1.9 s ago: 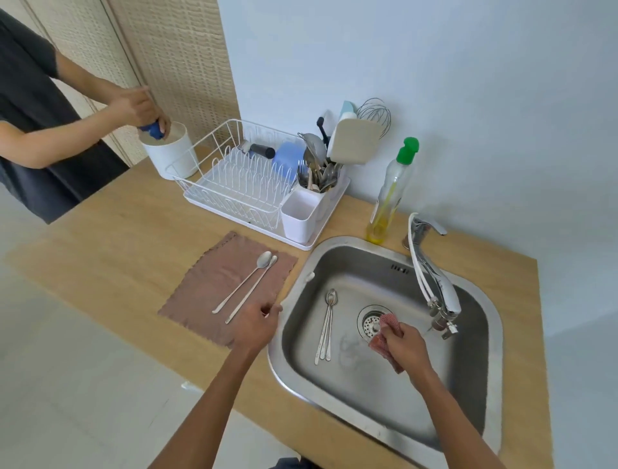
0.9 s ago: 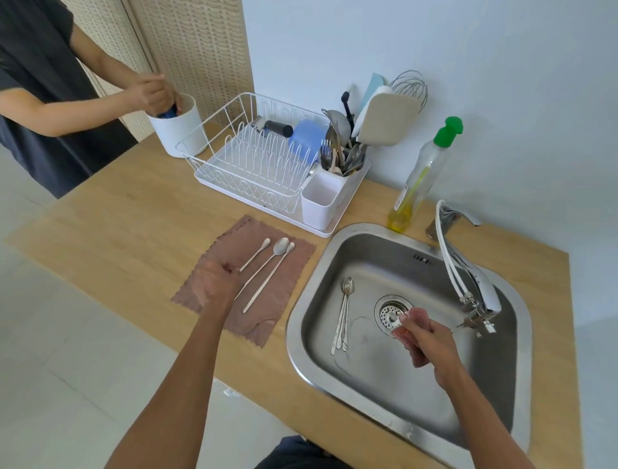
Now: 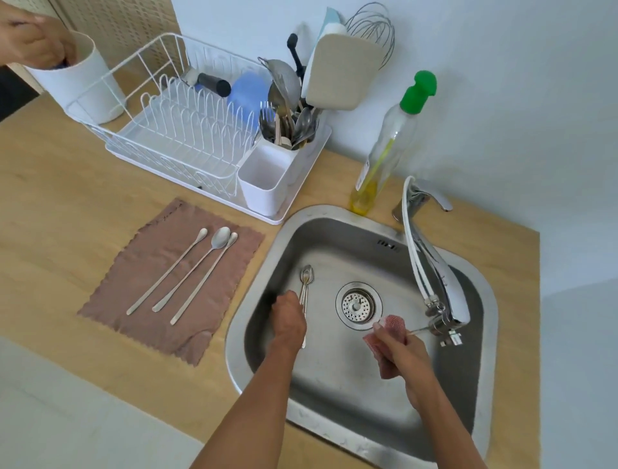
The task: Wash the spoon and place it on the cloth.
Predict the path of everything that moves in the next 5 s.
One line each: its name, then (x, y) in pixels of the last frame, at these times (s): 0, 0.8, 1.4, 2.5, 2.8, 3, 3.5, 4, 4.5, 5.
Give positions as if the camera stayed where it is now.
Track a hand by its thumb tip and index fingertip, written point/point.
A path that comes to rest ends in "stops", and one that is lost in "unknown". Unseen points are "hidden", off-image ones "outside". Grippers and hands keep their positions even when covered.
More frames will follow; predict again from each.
pink sponge cloth: (385, 344) (394, 349) (390, 328) (393, 329) (397, 333) (395, 333) (398, 345) (400, 343) (395, 343) (392, 339)
long thin spoon with small bowl: hidden (317, 326) (364, 350) (378, 355) (390, 357) (385, 358) (386, 367) (391, 364) (382, 362) (383, 360)
left hand: (296, 308)/(295, 306) (313, 319)/(317, 319) (363, 346)/(352, 359) (371, 345)/(367, 375) (380, 347)/(374, 377) (375, 348)/(370, 378) (376, 357)/(372, 388) (381, 356)/(376, 385) (377, 353)/(370, 380) (373, 353)/(366, 381)
right hand: (373, 326)/(376, 336) (401, 345)/(400, 336) (403, 330)/(397, 317) (394, 331)/(386, 319) (409, 319)/(396, 316) (402, 328)/(393, 321) (406, 337)/(392, 327) (411, 324)/(397, 325) (407, 326)/(392, 327) (396, 335)/(391, 323)

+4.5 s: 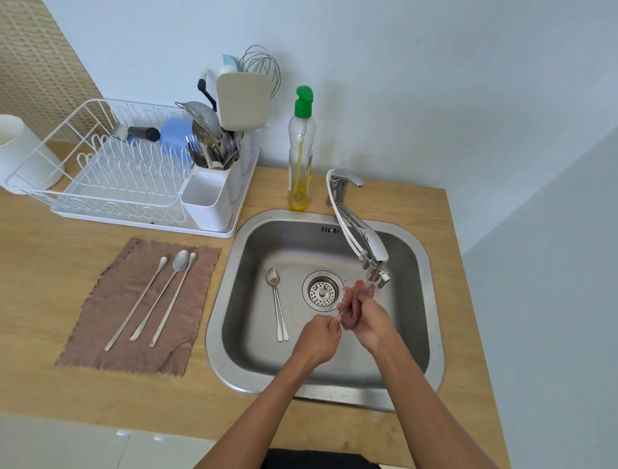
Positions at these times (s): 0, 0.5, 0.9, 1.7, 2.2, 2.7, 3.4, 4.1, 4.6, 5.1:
pink sponge cloth: (352, 305) (351, 303) (363, 296) (359, 294) (355, 295) (356, 295) (356, 291) stops
long thin spoon with small bowl: (340, 317) (339, 315) (344, 314) (336, 314) (335, 312) (334, 311) (330, 311) (335, 304) (344, 303) (343, 306)
left hand: (337, 314)/(337, 338) (334, 315)/(333, 339) (337, 314)/(336, 339) (331, 314)/(330, 339) (331, 311)/(330, 335) (329, 312)/(328, 337) (325, 310)/(322, 334) (327, 302)/(319, 326) (336, 303)/(333, 326) (336, 305)/(334, 330)
right hand: (359, 288)/(347, 292) (353, 298)/(347, 290) (362, 287)/(362, 286) (355, 298)/(356, 283) (351, 296)/(350, 285) (354, 297)/(353, 289) (352, 289)/(353, 300) (353, 283)/(353, 299) (360, 275)/(353, 279) (360, 271)/(352, 275)

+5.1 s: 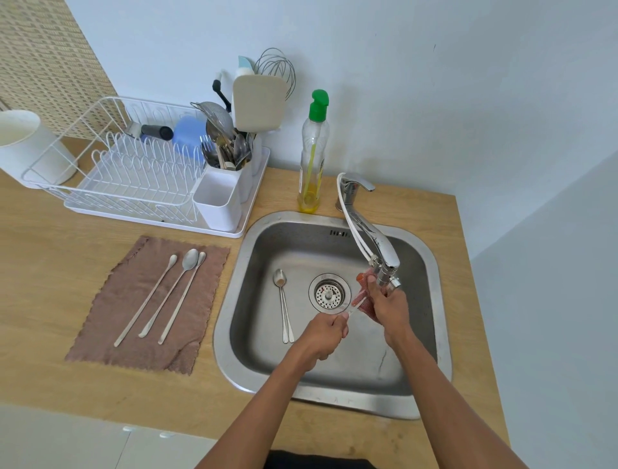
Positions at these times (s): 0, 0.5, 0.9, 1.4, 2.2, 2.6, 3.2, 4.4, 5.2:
pink sponge cloth: (367, 294) (366, 297) (361, 298) (362, 300) (362, 295) (362, 293) (367, 299) (359, 299) (440, 289)
long thin spoon with small bowl: (351, 310) (350, 312) (349, 315) (354, 320) (360, 319) (371, 321) (343, 300) (350, 314) (407, 294)
left hand: (345, 310)/(342, 334) (342, 312)/(340, 338) (341, 313)/(343, 339) (347, 325)/(350, 349) (362, 331)/(364, 358) (347, 329)/(347, 348) (316, 277)/(317, 283) (333, 344)/(330, 343) (374, 286)/(368, 301)
right hand: (369, 276)/(361, 280) (366, 279)/(359, 284) (361, 284)/(353, 289) (364, 281)/(354, 285) (363, 277)/(354, 288) (360, 285)/(356, 301) (360, 290)/(368, 312) (368, 281)/(352, 283) (443, 274)/(430, 279)

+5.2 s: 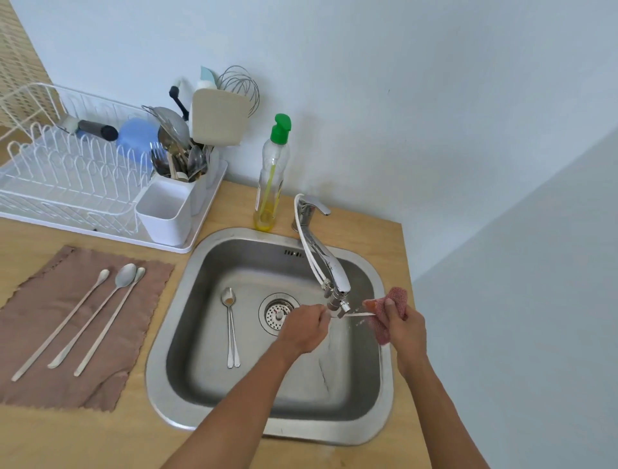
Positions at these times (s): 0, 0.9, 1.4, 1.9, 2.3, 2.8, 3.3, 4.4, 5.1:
pink sponge cloth: (385, 313) (313, 339) (311, 341) (298, 334) (310, 337) (320, 345) (326, 345) (314, 326) (304, 319)
long thin spoon with small bowl: (355, 314) (273, 318) (197, 317) (128, 329) (121, 325) stops
long spoon with oval bowl: (230, 329) (230, 329) (230, 329) (230, 329) (230, 329) (230, 329) (230, 321) (250, 330) (283, 349)
left hand: (325, 309)/(319, 324) (265, 309)/(276, 313) (200, 287)/(197, 293) (146, 300)/(138, 296) (164, 283)/(164, 288) (228, 325)/(225, 327) (225, 322)/(230, 321) (254, 324)/(255, 332) (285, 344)/(280, 368)
right hand: (389, 299)/(377, 303) (320, 313)/(306, 328) (298, 326)/(300, 337) (289, 318)/(285, 326) (319, 325)/(314, 322) (326, 334)/(322, 333) (331, 333)/(326, 331) (330, 323)/(317, 313) (304, 321)/(294, 323)

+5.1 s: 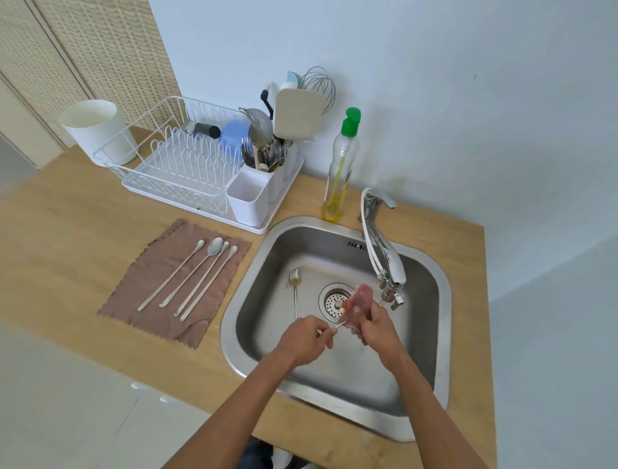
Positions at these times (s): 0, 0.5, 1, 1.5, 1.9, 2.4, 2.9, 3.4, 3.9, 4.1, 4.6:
pink sponge cloth: (358, 308) (370, 316) (366, 322) (367, 312) (373, 307) (374, 308) (365, 316) (367, 309) (369, 319) (365, 326) (362, 316)
long spoon with oval bowl: (333, 329) (330, 317) (326, 316) (330, 312) (341, 316) (342, 317) (332, 320) (335, 312) (335, 317) (332, 319) (330, 318)
left hand: (336, 326)/(329, 347) (328, 310)/(314, 332) (323, 309)/(311, 328) (325, 305)/(315, 325) (334, 311)/(326, 330) (336, 312)/(327, 333) (325, 315)/(316, 334) (327, 309)/(317, 329) (329, 313)/(320, 333) (326, 312)/(317, 332) (322, 313)/(315, 335)
right hand: (358, 309)/(348, 310) (364, 313)/(363, 316) (362, 315)/(354, 318) (358, 304)/(358, 313) (379, 298)/(367, 297) (380, 296)/(368, 297) (361, 302)/(357, 320) (373, 298)/(360, 303) (373, 307)/(365, 309) (367, 317)/(360, 313) (365, 311)/(362, 303)

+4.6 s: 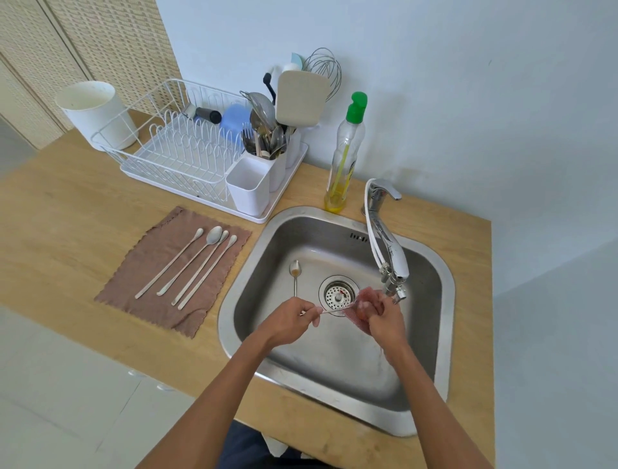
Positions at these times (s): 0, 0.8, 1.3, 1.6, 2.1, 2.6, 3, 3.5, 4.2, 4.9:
pink sponge cloth: (362, 309) (362, 318) (367, 311) (364, 320) (366, 318) (370, 315) (358, 308) (365, 306) (370, 317) (387, 317)
long spoon with oval bowl: (329, 310) (327, 309) (328, 311) (325, 315) (333, 321) (333, 314) (352, 330) (364, 336) (380, 333) (362, 299)
left hand: (322, 305)/(314, 327) (319, 300)/(313, 321) (320, 304)/(316, 326) (318, 306)/(314, 328) (322, 314)/(325, 337) (323, 305)/(323, 330) (343, 336)/(347, 356) (360, 358)/(363, 376) (341, 302)/(344, 313) (316, 275)/(315, 284)
right hand: (366, 305)/(362, 296) (355, 309)/(352, 308) (364, 299)/(361, 299) (357, 310)/(357, 310) (371, 307)/(361, 310) (363, 306)/(363, 307) (363, 297)/(357, 299) (369, 295)/(363, 296) (369, 305)/(365, 310) (386, 308)/(388, 317)

